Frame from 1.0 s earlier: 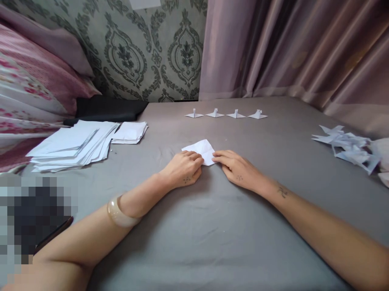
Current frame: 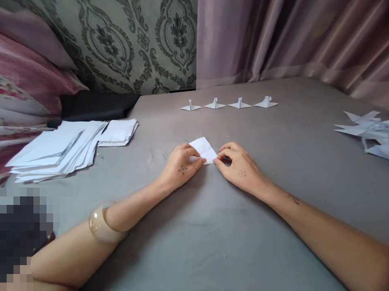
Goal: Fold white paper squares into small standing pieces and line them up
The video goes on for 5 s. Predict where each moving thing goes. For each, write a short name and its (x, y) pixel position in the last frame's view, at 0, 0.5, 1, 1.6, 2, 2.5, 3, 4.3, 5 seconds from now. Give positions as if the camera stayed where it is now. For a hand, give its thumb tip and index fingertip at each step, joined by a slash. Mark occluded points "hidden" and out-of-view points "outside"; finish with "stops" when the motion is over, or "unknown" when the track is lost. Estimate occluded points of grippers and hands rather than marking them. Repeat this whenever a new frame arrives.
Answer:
white folded paper square: (204, 151) (204, 151) (203, 152) (200, 153) (201, 152) (204, 149) (205, 151) (203, 154) (196, 159)
left hand: (204, 160)/(201, 162) (205, 160)/(201, 161) (204, 160)/(201, 161) (191, 165)/(199, 165) (193, 160)/(200, 155) (202, 164)/(207, 165) (200, 167)/(210, 165) (187, 160)/(199, 163) (196, 164)/(196, 147)
right hand: (218, 160)/(218, 163) (220, 160)/(221, 166) (222, 159)/(212, 161) (220, 170)/(203, 167) (219, 170)/(204, 166) (221, 169)/(206, 167) (235, 163)/(224, 165) (227, 149)/(224, 153) (201, 156)/(195, 155)

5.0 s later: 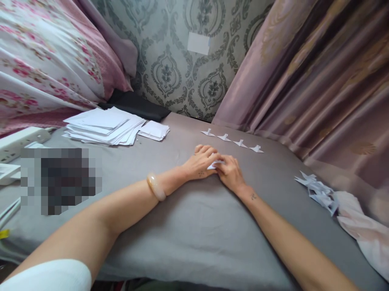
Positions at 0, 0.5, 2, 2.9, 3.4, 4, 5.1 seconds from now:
left hand: (216, 168)/(219, 157) (212, 172)/(212, 173) (218, 171)/(214, 171) (217, 173)/(212, 171) (213, 166)/(219, 161) (220, 172)/(220, 176) (215, 172)/(222, 177)
right hand: (218, 165)/(213, 164) (227, 177)/(221, 174) (226, 175)/(226, 179) (229, 180)/(218, 175) (227, 181)/(216, 175) (231, 183)/(220, 177) (227, 175)/(226, 173)

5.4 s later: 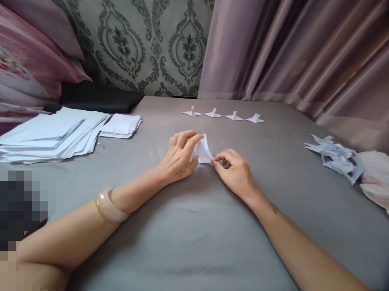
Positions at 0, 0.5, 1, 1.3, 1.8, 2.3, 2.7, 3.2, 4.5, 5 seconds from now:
white folded paper square: (204, 150) (206, 158) (206, 155) (206, 155) (207, 155) (204, 156) (207, 155) stops
left hand: (194, 155)/(204, 139) (202, 168)/(200, 170) (206, 164)/(202, 168) (206, 163)/(203, 166) (207, 164)/(204, 166) (195, 166)/(199, 167) (202, 159)/(205, 148) (206, 165)/(207, 166) (201, 170)/(218, 167) (201, 167)/(208, 169)
right hand: (217, 161)/(215, 162) (219, 168)/(215, 169) (219, 166)/(217, 169) (218, 165)/(218, 167) (223, 167)/(213, 167) (222, 172)/(208, 170) (220, 172)/(207, 168) (222, 173)/(206, 171) (232, 167)/(227, 158) (220, 162)/(219, 157)

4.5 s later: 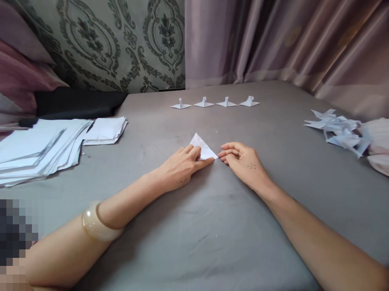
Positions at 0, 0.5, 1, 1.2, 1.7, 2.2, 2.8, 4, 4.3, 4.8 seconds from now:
white folded paper square: (203, 149) (201, 149) (199, 140) (199, 149) (201, 150) (202, 148) (204, 147) stops
left hand: (195, 166)/(213, 160) (195, 163)/(203, 164) (193, 155)/(195, 138) (192, 159)/(196, 160) (199, 162)/(197, 163) (202, 156)/(199, 159) (202, 156)/(201, 158) (201, 163)/(204, 163) (199, 165)/(207, 162) (199, 165)/(214, 161)
right hand: (228, 158)/(221, 149) (214, 155)/(214, 149) (214, 152)/(208, 151) (213, 158)/(207, 160) (213, 161)/(211, 164) (212, 158)/(214, 162) (219, 159)/(212, 159) (219, 167)/(206, 167) (228, 168)/(216, 170) (232, 170)/(219, 173)

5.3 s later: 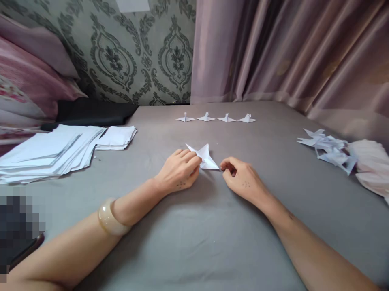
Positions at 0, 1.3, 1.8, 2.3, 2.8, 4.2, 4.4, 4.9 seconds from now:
white folded paper square: (204, 158) (190, 150) (192, 151) (192, 153) (193, 152) (196, 152) stops
left hand: (197, 167)/(199, 166) (185, 146)/(186, 145) (182, 141)/(182, 143) (178, 137)/(180, 142) (181, 144)/(181, 133) (192, 151)/(193, 147) (191, 150)/(190, 146) (195, 154)/(196, 151)
right hand: (228, 172)/(221, 169) (198, 153)/(198, 147) (206, 151)/(202, 149) (207, 151)/(204, 149) (207, 151)/(204, 149) (206, 150)/(204, 147) (207, 150)/(203, 146) (204, 150)/(201, 148)

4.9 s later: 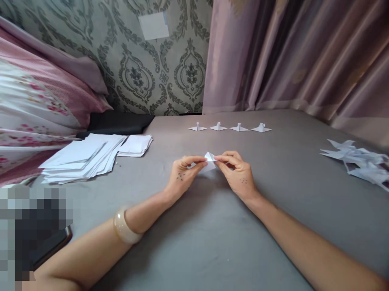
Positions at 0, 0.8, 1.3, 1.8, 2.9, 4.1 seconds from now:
white folded paper square: (209, 160) (208, 170) (208, 167) (210, 163) stops
right hand: (217, 161)/(214, 159) (210, 168)/(208, 164) (215, 158)/(216, 153) (209, 163)/(208, 165) (213, 164)/(212, 165) (209, 165)/(209, 166)

